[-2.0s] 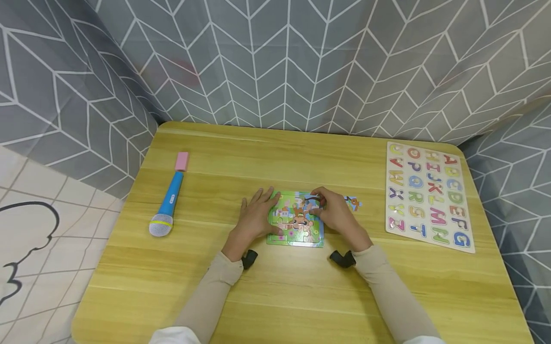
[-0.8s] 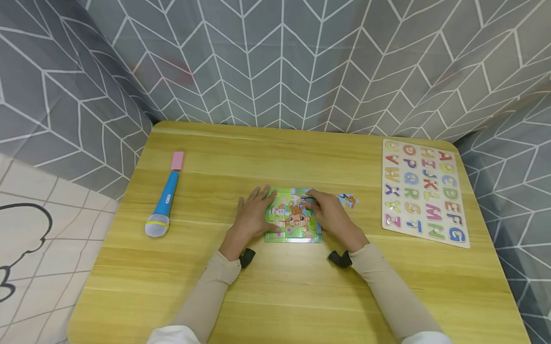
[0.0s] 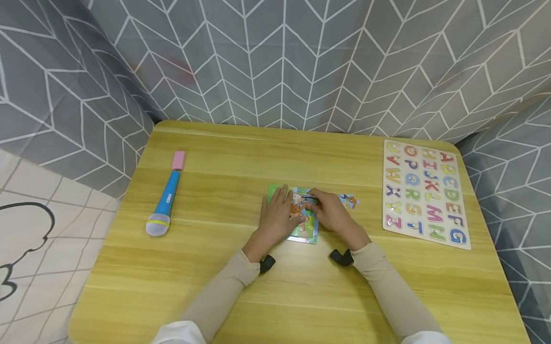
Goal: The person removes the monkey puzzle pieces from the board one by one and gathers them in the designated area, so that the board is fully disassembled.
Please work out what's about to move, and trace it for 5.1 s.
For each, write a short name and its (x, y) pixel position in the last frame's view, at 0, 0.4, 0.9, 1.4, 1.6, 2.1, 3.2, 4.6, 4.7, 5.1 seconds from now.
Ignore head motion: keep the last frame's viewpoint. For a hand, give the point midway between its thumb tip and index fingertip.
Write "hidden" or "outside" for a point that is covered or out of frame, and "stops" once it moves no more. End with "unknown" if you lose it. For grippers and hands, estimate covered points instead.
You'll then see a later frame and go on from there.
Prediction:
blue corner puzzle piece with branch: (310, 199) (312, 197) (345, 186) (367, 193) (365, 198) (364, 200) stops
right hand: (304, 204) (305, 200) (340, 185) (367, 189) (365, 194) (364, 197) (309, 209) (288, 214) stops

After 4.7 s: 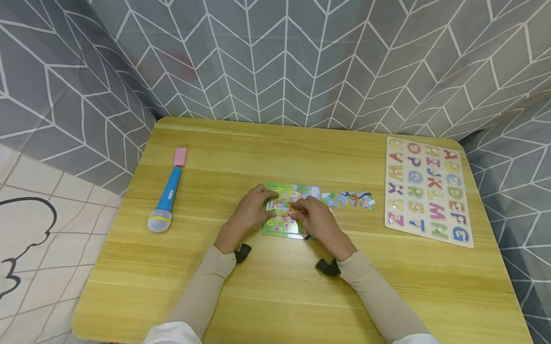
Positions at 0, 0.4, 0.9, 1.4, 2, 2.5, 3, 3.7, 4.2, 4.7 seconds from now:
green edge puzzle piece with label: (279, 206) (279, 206) (279, 207) (278, 207) (278, 208) (297, 207) (322, 215) (332, 219) stops
right hand: (289, 212) (289, 212) (282, 209) (275, 210) (276, 208) (296, 206) (323, 209) (337, 214) stops

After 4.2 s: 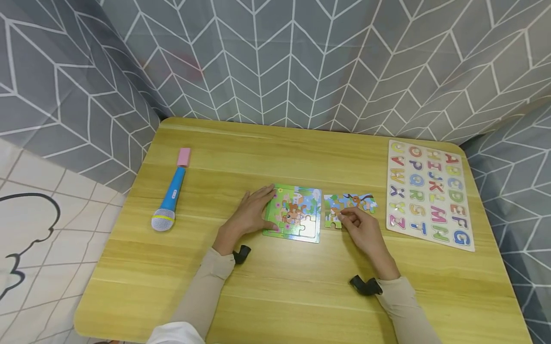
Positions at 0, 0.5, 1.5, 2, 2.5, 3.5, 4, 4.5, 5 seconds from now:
center puzzle piece with monkey face: (294, 213) (294, 213) (294, 213) (294, 213) (294, 210) (295, 213) (294, 215) (296, 215) (331, 216)
right hand: (339, 215) (338, 215) (321, 209) (295, 209) (291, 210) (291, 217) (291, 217) (294, 210) (330, 207)

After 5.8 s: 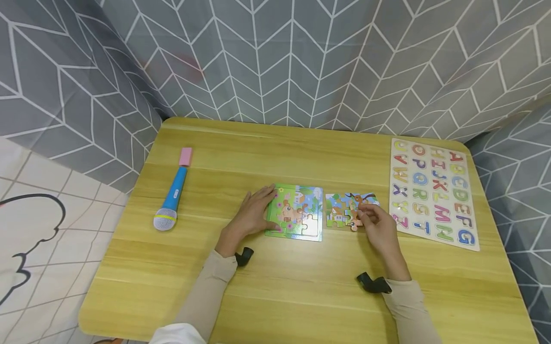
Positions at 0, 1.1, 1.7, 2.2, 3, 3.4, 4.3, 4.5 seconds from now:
right hand: (357, 210) (358, 212) (358, 212) (350, 208) (313, 212) stops

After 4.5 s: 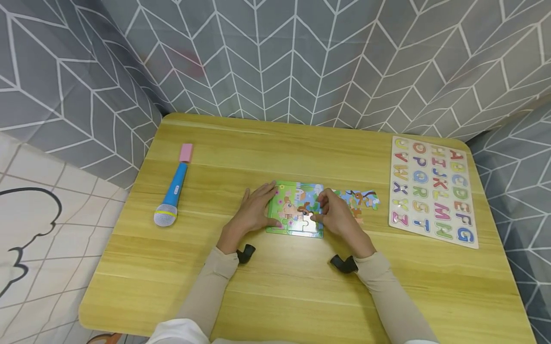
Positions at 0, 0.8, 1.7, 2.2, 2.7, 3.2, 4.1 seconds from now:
edge puzzle piece with monkey ear: (310, 206) (312, 212) (325, 205) (344, 208) (373, 212) stops
right hand: (313, 211) (314, 215) (328, 203) (352, 204) (378, 208) (379, 212) (378, 213)

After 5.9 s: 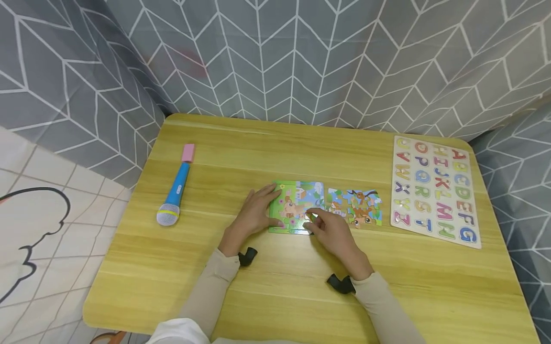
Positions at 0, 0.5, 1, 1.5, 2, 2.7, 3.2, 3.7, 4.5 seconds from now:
left hand: (280, 208) (280, 209) (278, 221) (278, 221) (278, 221) (278, 219) stops

